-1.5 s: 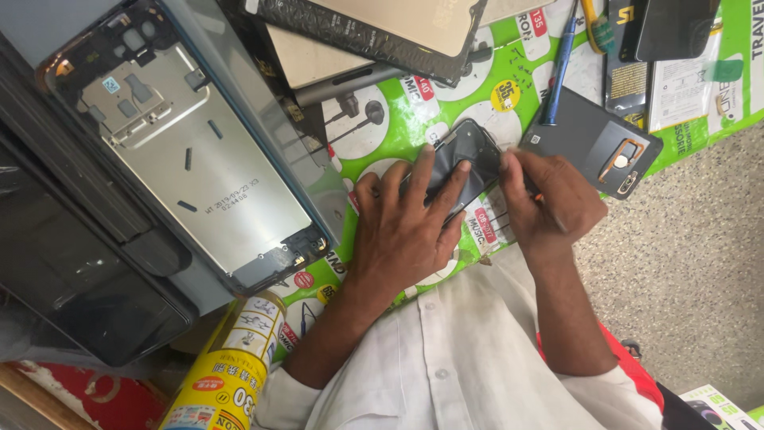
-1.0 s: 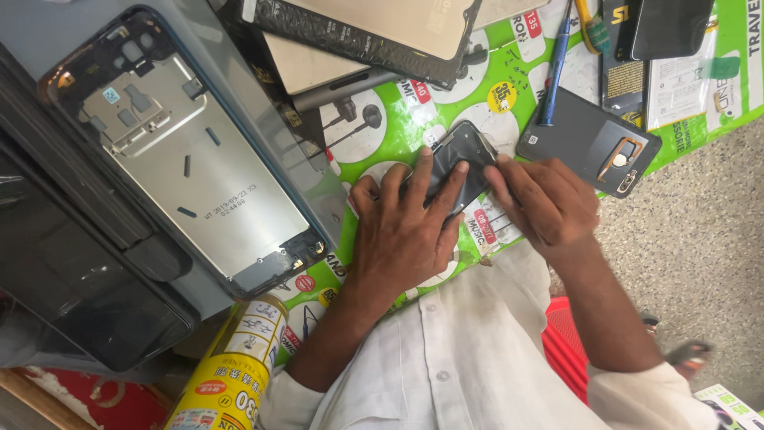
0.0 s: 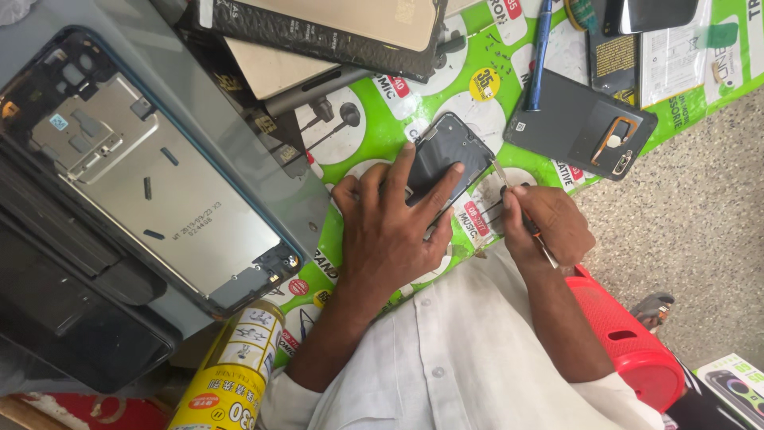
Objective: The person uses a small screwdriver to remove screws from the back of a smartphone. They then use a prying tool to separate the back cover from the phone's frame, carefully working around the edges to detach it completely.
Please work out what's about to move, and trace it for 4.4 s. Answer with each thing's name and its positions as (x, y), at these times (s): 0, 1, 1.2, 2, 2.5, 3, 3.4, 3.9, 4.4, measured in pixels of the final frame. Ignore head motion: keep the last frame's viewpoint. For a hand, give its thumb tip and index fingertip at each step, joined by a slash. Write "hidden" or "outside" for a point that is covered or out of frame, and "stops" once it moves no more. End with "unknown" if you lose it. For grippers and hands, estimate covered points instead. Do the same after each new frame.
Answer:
black phone display panel: (439, 167) (435, 170) (434, 170) (435, 171) (433, 171) (441, 177) (452, 203) (438, 193) (416, 180)
orange-handled metal pry tool: (526, 217) (521, 205) (528, 214) (517, 202) (509, 194) (590, 198) (574, 189) (656, 171) (563, 195)
left hand: (447, 212)/(459, 164) (444, 214)/(455, 165) (443, 215)/(453, 166) (444, 217)/(454, 166) (444, 216)/(457, 166) (442, 215)/(456, 162) (452, 219)/(446, 226) (445, 218)/(426, 167) (429, 219)/(425, 174)
right hand: (510, 188)/(520, 191) (500, 183)/(509, 177) (504, 187)/(515, 183) (493, 173)/(503, 167) (487, 166)/(496, 160) (566, 177)/(578, 163) (499, 159)/(537, 156) (617, 123)/(640, 135) (533, 179)/(543, 165)

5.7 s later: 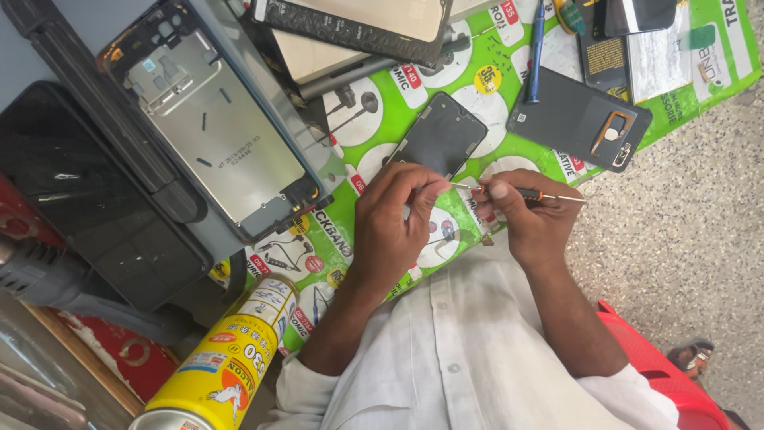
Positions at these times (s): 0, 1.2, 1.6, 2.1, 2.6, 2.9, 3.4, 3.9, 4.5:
black phone display panel: (432, 149) (447, 185) (446, 183) (445, 191) (431, 184) (501, 94) hidden hidden hidden
orange-handled metal pry tool: (523, 193) (579, 163) (598, 116) (580, 43) (580, 43) (580, 43) hidden hidden hidden
small blue screwdriver: (536, 50) (536, 50) (536, 50) (536, 50) (573, 28) outside outside hidden outside
left hand: (446, 183)/(436, 178) (461, 193)/(418, 158) (478, 196)/(428, 131) (479, 203)/(430, 137) (424, 166)/(422, 140) (453, 76)/outside unknown
right hand: (496, 182)/(491, 182) (556, 146)/(567, 139) (582, 94)/(595, 83) (536, 80)/(580, 55) (563, 59)/(584, 62) outside outside unknown

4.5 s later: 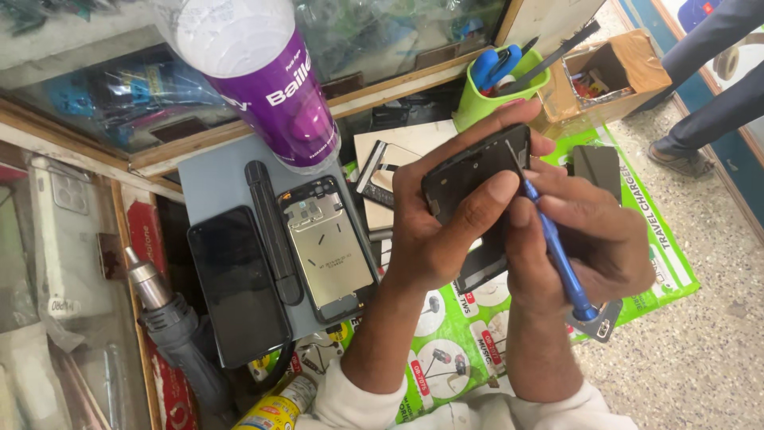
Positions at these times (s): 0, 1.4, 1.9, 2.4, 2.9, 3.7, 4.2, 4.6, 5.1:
black phone display panel: (480, 203) (493, 185) (497, 187) (500, 186) (509, 187) (518, 186) (509, 192) (513, 189) (490, 181)
small blue screwdriver: (552, 236) (560, 239) (573, 239) (575, 243) (576, 243) (605, 235) (601, 240) (592, 244) (614, 253)
left hand: (501, 180)/(517, 123) (532, 155)/(531, 120) (533, 164)/(538, 125) (541, 161)/(543, 126) (546, 166)/(549, 123) (561, 168)/(560, 128) (550, 176)/(554, 135) (556, 167)/(555, 128) (498, 142)/(491, 97)
right hand: (530, 201)/(563, 203) (535, 181)/(559, 194) (550, 183)/(568, 192) (555, 185)/(576, 196) (561, 191)/(582, 203) (580, 183)/(599, 199) (576, 195)/(596, 205) (568, 183)/(590, 197) (583, 199)/(603, 214)

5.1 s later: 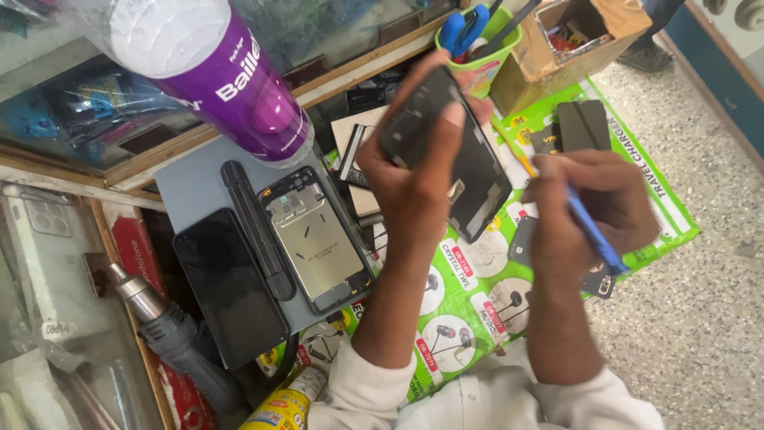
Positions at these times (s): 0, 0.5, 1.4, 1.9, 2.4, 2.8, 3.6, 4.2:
black phone display panel: (451, 153) (473, 218) (470, 273) (468, 261) stops
small blue screwdriver: (580, 213) (598, 244) (565, 271) (474, 287) (461, 297) (456, 299) (469, 295) (492, 281)
left hand: (454, 110)/(443, 65) (441, 219)/(401, 173) (449, 313)/(416, 258) (454, 308)/(416, 264) (447, 312)/(417, 262) (443, 306)/(419, 262) (446, 307)/(419, 263) (452, 308)/(420, 262)
right hand: (551, 161)/(572, 175) (559, 229)/(582, 223) (539, 252)/(542, 252) (450, 275)/(459, 271) (438, 285)/(449, 282) (434, 290)/(445, 285) (445, 277)/(453, 276) (471, 266)/(475, 261)

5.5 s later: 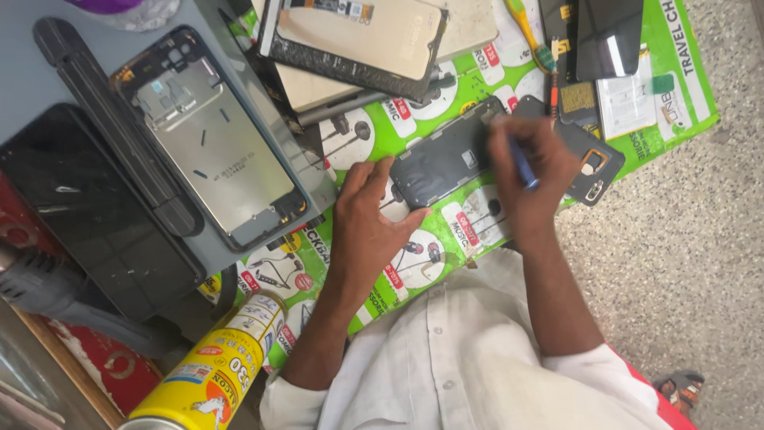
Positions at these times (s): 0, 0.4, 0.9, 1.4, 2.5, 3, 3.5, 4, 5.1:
black phone display panel: (451, 153) (455, 155) (453, 154) (450, 153) (448, 149) (445, 148) (439, 162) (469, 236) (407, 222)
small blue screwdriver: (518, 159) (443, 201) (455, 203) (447, 199) (439, 204) (450, 198) (471, 168) (523, 241) (478, 171)
left hand: (425, 216)/(392, 159) (418, 213)/(391, 160) (419, 212)/(391, 160) (421, 212)/(386, 161) (419, 212)/(386, 161) (420, 213)/(383, 161) (411, 210)/(381, 153) (421, 310)/(405, 197) (397, 213)/(428, 181)
right hand: (490, 127)/(499, 128) (423, 184)/(432, 181) (424, 204)/(426, 197) (412, 186)/(424, 185) (407, 189)/(421, 187) (415, 180)/(427, 179) (433, 219)/(450, 167) (469, 286)/(501, 225) (427, 152)/(453, 153)

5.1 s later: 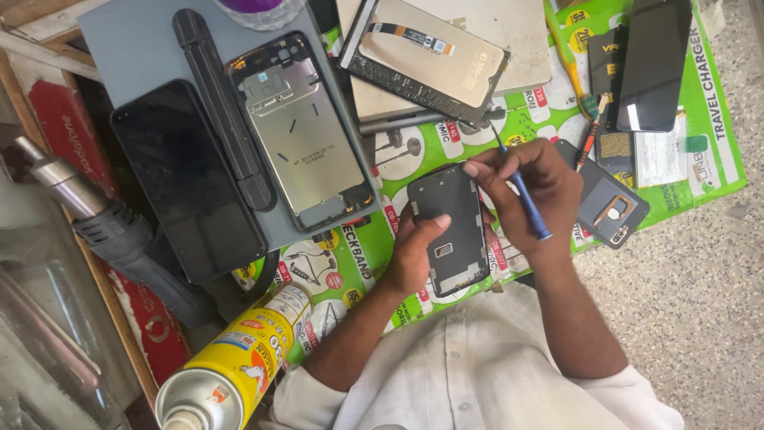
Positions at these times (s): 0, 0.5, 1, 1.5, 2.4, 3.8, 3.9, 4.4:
black phone display panel: (449, 229) (442, 228) (446, 225) (444, 223) (446, 231) (449, 245) (448, 246) (442, 250)
small blue screwdriver: (522, 189) (534, 182) (518, 198) (512, 211) (570, 242) (496, 232) (503, 232) (508, 238)
left hand: (443, 219)/(471, 195) (440, 220)/(467, 193) (448, 216)/(458, 170) (448, 210)/(448, 164) (453, 211)/(461, 158) (392, 183)/(476, 182) (393, 179)/(481, 184) (398, 170)/(490, 205)
right hand: (476, 168)/(501, 170) (524, 145)/(532, 149) (475, 182)/(503, 183) (482, 195)/(495, 192) (565, 188)/(536, 185) (458, 208)/(470, 208) (458, 209)/(473, 212) (465, 216)/(473, 214)

